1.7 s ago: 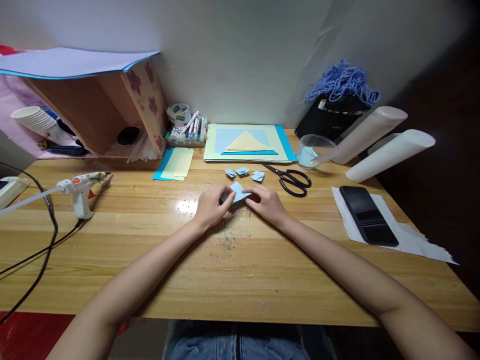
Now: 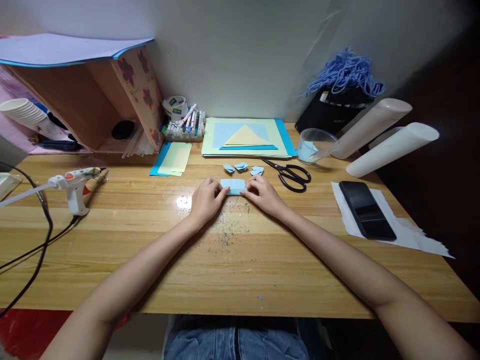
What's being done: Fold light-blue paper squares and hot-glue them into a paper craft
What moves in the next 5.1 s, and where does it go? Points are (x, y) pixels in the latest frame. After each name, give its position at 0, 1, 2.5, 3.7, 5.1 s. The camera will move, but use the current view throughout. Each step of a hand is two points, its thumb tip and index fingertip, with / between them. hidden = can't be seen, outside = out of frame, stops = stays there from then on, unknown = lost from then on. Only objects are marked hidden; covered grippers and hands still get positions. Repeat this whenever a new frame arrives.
light-blue paper square: (233, 186) (233, 186) (235, 186) (233, 188) (239, 197)
left hand: (228, 188)/(222, 195) (228, 191)/(220, 196) (227, 191)/(223, 190) (219, 193)/(226, 190) (233, 196)/(236, 193)
right hand: (242, 191)/(247, 194) (242, 191)/(248, 195) (249, 192)/(248, 200) (247, 194)/(242, 194) (244, 192)/(244, 184)

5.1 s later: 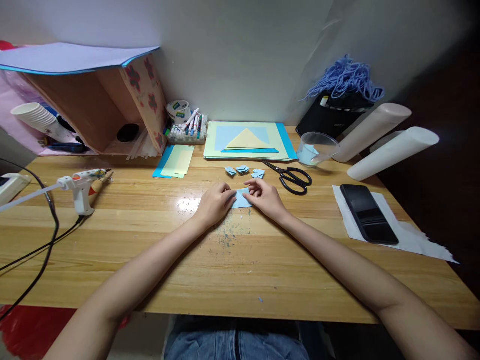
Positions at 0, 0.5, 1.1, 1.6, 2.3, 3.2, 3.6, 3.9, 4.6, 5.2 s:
left hand: (235, 198)/(237, 195) (235, 198)/(236, 195) (236, 198)/(235, 195) (235, 198)/(235, 196) (235, 197)/(233, 197) (235, 199)/(236, 196) (235, 199)/(236, 197) (236, 200)/(236, 197) (235, 198)/(239, 194) (231, 195)/(224, 190)
right hand: (245, 194)/(245, 186) (246, 196)/(242, 195) (246, 195)/(243, 197) (248, 193)/(247, 194) (243, 199)/(240, 200) (243, 200)/(241, 201) (243, 199)/(244, 203) (243, 200)/(247, 205) (248, 195)/(251, 201) (243, 199)/(240, 195)

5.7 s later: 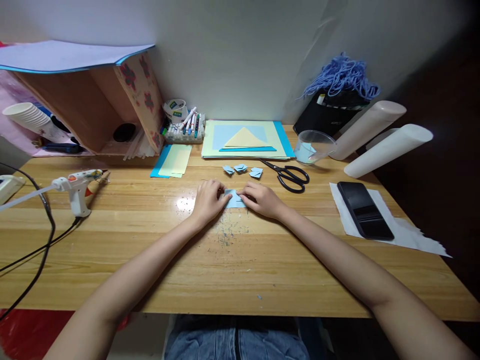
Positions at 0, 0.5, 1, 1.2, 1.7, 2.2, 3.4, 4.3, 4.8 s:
left hand: (230, 195)/(225, 193) (233, 198)/(232, 198) (231, 201)/(232, 203) (231, 201)/(232, 204) (232, 203)/(233, 205) (236, 204)/(230, 210) (233, 200)/(229, 197) (239, 202)/(235, 202) (239, 202)/(233, 208)

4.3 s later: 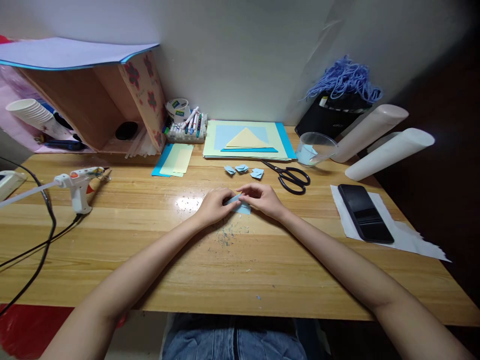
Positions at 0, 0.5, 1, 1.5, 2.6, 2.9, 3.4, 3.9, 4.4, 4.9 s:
light-blue paper square: (240, 204) (240, 205) (237, 197) (235, 196) stops
left hand: (240, 202)/(236, 202) (240, 202)/(234, 208) (232, 197)/(235, 197) (237, 203)/(232, 204) (234, 197)/(228, 201) (234, 198)/(228, 201) (236, 199)/(232, 198) (235, 195)/(229, 199) stops
right hand: (239, 199)/(237, 193) (241, 198)/(241, 202) (243, 201)/(239, 202) (242, 201)/(241, 204) (240, 198)/(247, 199) stops

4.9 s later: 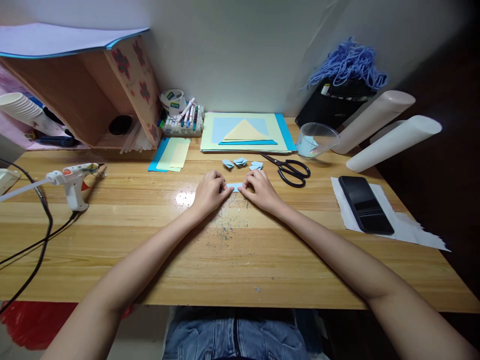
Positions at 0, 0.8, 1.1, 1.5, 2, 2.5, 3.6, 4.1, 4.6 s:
left hand: (232, 189)/(225, 192) (232, 190)/(233, 187) (231, 190)/(233, 187) (229, 190)/(233, 187) (228, 192)/(232, 188) (229, 191)/(233, 186) (234, 193)/(234, 186) (233, 186)/(233, 188) (236, 190)/(237, 191)

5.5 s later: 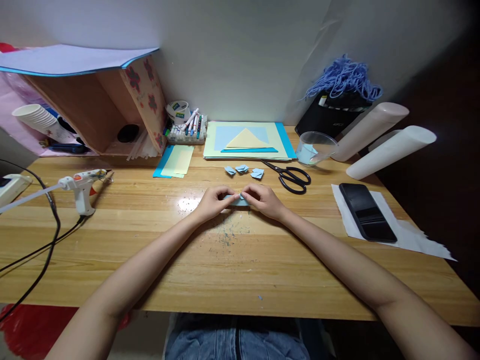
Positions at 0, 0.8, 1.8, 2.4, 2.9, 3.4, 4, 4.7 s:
right hand: (243, 195)/(243, 198) (241, 198)/(242, 200) (239, 204)/(244, 205) (239, 202)/(245, 203) (242, 195)/(250, 195) stops

